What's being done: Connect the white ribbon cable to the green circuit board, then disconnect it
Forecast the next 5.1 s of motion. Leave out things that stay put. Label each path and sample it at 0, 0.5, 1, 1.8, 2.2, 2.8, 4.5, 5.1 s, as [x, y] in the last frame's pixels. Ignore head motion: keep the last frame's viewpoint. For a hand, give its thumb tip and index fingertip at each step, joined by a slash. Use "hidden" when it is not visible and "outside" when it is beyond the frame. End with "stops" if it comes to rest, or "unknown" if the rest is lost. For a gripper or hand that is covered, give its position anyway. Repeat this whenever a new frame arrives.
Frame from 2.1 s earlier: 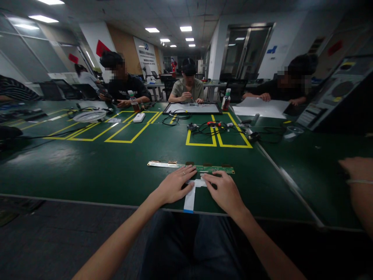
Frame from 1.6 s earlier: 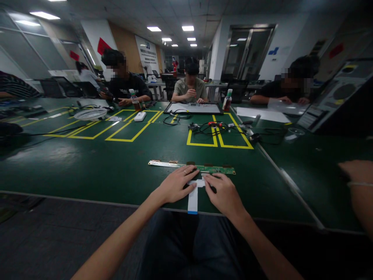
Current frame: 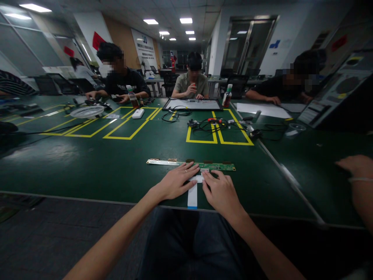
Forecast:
long green circuit board: [191, 164] [190, 165] [191, 165] [191, 164] [191, 165] [191, 164] hidden [63, 172]
white ribbon cable: [194, 187] [193, 187] [195, 188] [195, 188] [194, 187] [195, 188] hidden [85, 167]
left hand: [196, 183]/[202, 169] [196, 182]/[202, 169] [198, 183]/[203, 168] [197, 184]/[202, 174] [196, 184]/[203, 177] [196, 184]/[207, 178] unknown
right hand: [205, 181]/[201, 173] [205, 181]/[201, 173] [208, 180]/[202, 171] [208, 179]/[202, 171] [208, 178]/[203, 171] [230, 175]/[228, 168] [237, 178]/[237, 168] [236, 178]/[237, 169]

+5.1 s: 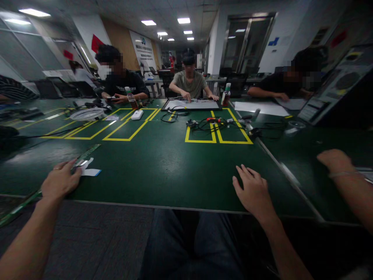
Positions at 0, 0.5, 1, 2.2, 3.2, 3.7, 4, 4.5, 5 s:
long green circuit board: [64, 174] [62, 175] [61, 173] [61, 173] [89, 162] [170, 155] [189, 159] [189, 160] [186, 161]
white ribbon cable: [86, 170] [89, 170] [120, 161] [186, 181] stops
left hand: [81, 163]/[75, 160] [85, 165]/[81, 159] [126, 167]/[126, 160] [173, 177]/[176, 162] [108, 158]/[103, 155] [176, 161]/[180, 153] [194, 163]/[197, 156] [187, 163]/[193, 157] [190, 171]/[194, 162]
right hand: [235, 177]/[237, 168] [236, 177]/[237, 168] [235, 177]/[237, 168] [236, 177]/[237, 168] [236, 177]/[237, 168] [236, 177]/[237, 167] [236, 177]/[237, 168] [235, 178]/[228, 170] [200, 184]/[196, 172]

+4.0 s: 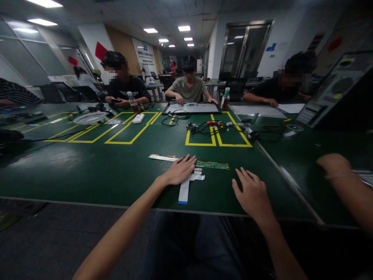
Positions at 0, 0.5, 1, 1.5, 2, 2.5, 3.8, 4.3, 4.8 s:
left hand: [194, 166]/[197, 159] [187, 166]/[193, 160] [190, 174]/[194, 165] [191, 176]/[196, 167] [192, 178]/[197, 167] [194, 180]/[197, 167] [194, 182]/[198, 173] [194, 183]/[199, 171] [194, 183]/[199, 170]
right hand: [235, 179]/[236, 171] [234, 180]/[227, 173] [200, 187]/[196, 174] [201, 186]/[196, 174] [201, 186]/[197, 173] [201, 184]/[197, 173] [201, 184]/[198, 171] stops

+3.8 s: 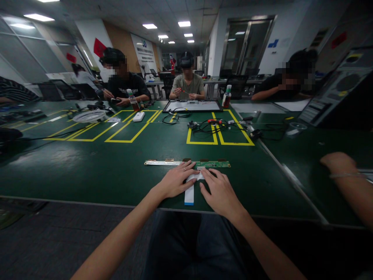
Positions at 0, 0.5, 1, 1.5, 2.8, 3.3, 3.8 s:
long green circuit board: [188, 163] [187, 163] [187, 164] [188, 164] [129, 164] [60, 177] [61, 175]
white ribbon cable: [191, 186] [191, 185] [191, 185] [192, 185] [143, 169] [79, 175] [79, 174]
left hand: [196, 181]/[200, 172] [195, 182]/[201, 170] [196, 182]/[201, 169] [196, 182]/[200, 171] [144, 169]/[145, 160] [79, 171]/[75, 169] [75, 170]/[74, 165]
right hand: [202, 183]/[200, 170] [203, 183]/[200, 170] [203, 183]/[201, 169] [209, 182]/[205, 174] [240, 183]/[237, 173] stops

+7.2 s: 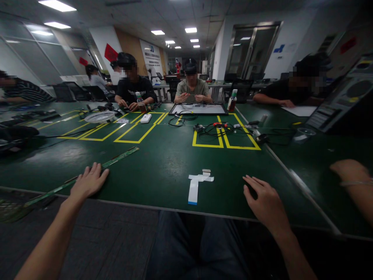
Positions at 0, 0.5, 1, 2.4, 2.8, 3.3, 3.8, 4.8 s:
long green circuit board: [96, 169] [185, 163] [197, 163] stops
left hand: [109, 169]/[101, 164] [190, 166]/[189, 159] [199, 171]/[201, 162] [200, 180]/[205, 169] [200, 181]/[206, 170] [201, 181]/[205, 175] [200, 182]/[210, 176] [199, 181]/[208, 175]
right hand: [246, 187]/[243, 178] [246, 187]/[243, 178] [239, 186]/[234, 177] [210, 184]/[205, 173] [209, 184]/[205, 172] [210, 183]/[206, 172] [211, 182]/[206, 172] [240, 187]/[234, 177]

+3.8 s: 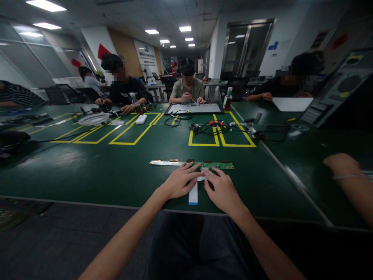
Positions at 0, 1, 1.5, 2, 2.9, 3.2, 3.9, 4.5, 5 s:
long green circuit board: [192, 164] [190, 163] [132, 162] [72, 177] stops
white ribbon cable: [194, 186] [194, 185] [144, 168] [95, 173] [96, 173] [96, 173] [161, 170] [194, 183] [194, 187]
left hand: [196, 181]/[205, 175] [194, 180]/[204, 174] [143, 168]/[147, 161] [93, 172]/[92, 166] [94, 170]/[89, 165] [95, 172]/[91, 170] [160, 183]/[165, 169] [200, 202]/[207, 181] [157, 175]/[158, 159]
right hand: [207, 181]/[202, 171] [235, 185]/[230, 175] stops

